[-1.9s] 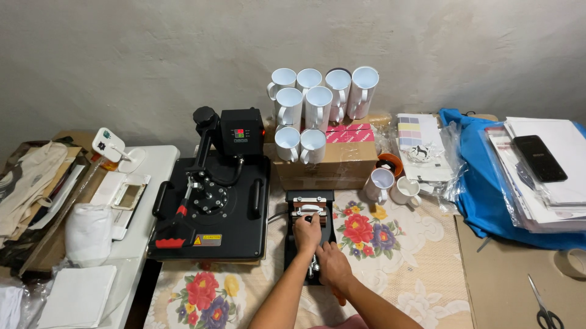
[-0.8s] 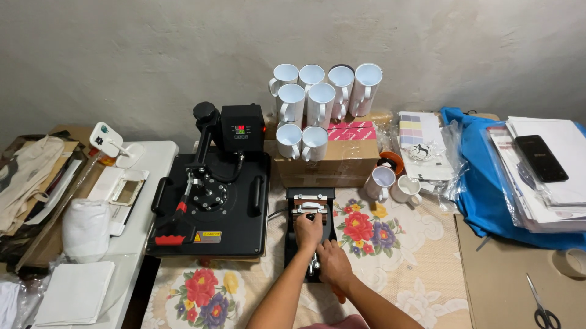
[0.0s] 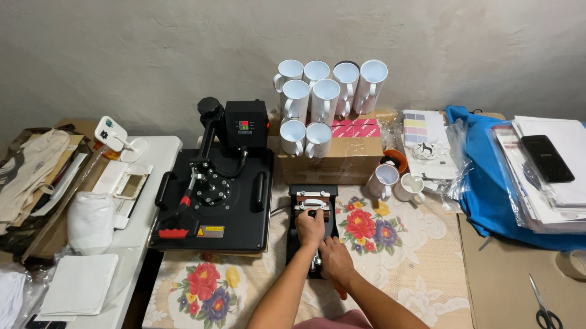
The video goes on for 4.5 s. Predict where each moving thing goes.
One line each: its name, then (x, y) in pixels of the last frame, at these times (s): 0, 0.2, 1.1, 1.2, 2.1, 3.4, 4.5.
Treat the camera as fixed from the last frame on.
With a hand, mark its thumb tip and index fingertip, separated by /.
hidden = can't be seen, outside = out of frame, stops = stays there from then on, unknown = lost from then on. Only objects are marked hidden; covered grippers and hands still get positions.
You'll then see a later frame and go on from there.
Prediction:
black mug press lever handle: (311, 214) (312, 214) (312, 214) (312, 214) (312, 216) (314, 298) (314, 296)
orange cloth: (342, 292) (342, 292) (342, 292) (342, 292) (342, 292) (324, 217) (329, 220)
left hand: (319, 209)/(318, 221) (319, 209)/(318, 221) (320, 210)/(318, 221) (319, 209)/(317, 220) (320, 214)/(318, 225) (320, 316)/(318, 312) (320, 324)/(317, 317)
right hand: (328, 266)/(322, 249) (326, 263)/(321, 248) (326, 266)/(322, 250) (326, 268)/(321, 249) (327, 265)/(323, 252) (320, 216)/(326, 204) (336, 213)/(331, 199)

